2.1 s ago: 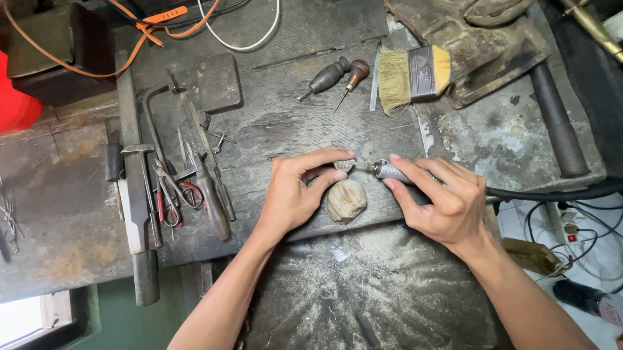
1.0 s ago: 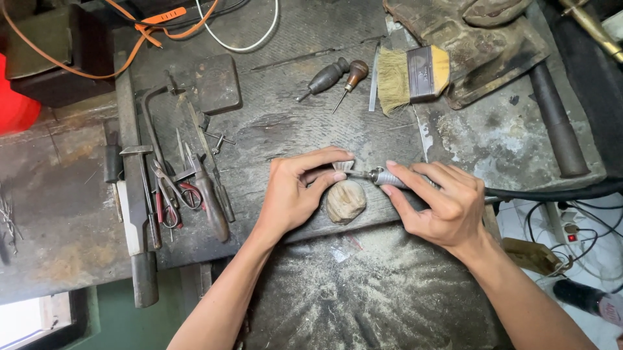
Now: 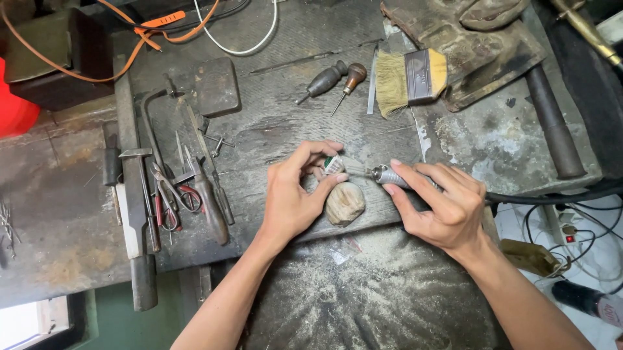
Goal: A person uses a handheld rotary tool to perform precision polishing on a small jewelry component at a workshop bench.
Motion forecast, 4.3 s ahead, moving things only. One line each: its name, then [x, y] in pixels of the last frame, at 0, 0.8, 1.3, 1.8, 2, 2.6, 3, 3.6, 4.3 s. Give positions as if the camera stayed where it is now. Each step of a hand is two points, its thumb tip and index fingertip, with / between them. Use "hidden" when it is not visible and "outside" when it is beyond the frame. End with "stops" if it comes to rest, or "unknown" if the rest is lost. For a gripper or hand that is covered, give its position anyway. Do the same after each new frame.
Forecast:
right hand: [390, 181]/[392, 169] [386, 178]/[387, 162] [380, 180]/[380, 165] [381, 183]/[379, 167] [380, 179]/[381, 164] [382, 181]/[382, 166] stops

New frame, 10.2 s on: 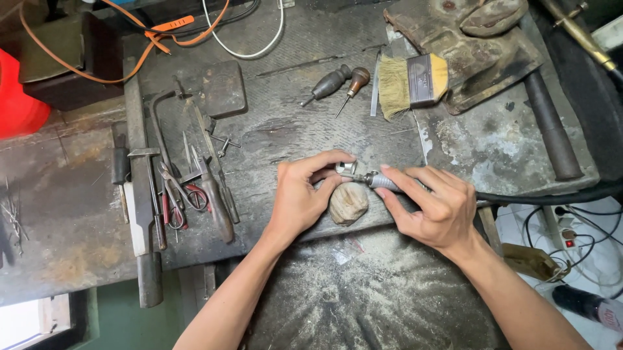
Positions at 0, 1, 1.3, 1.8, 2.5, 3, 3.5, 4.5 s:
right hand: [384, 185]/[383, 171] [384, 184]/[385, 170] [382, 185]/[383, 170] [384, 184]/[385, 171] [383, 184]/[384, 170] [391, 178]/[395, 163] [388, 186]/[391, 173] [386, 185]/[389, 172]

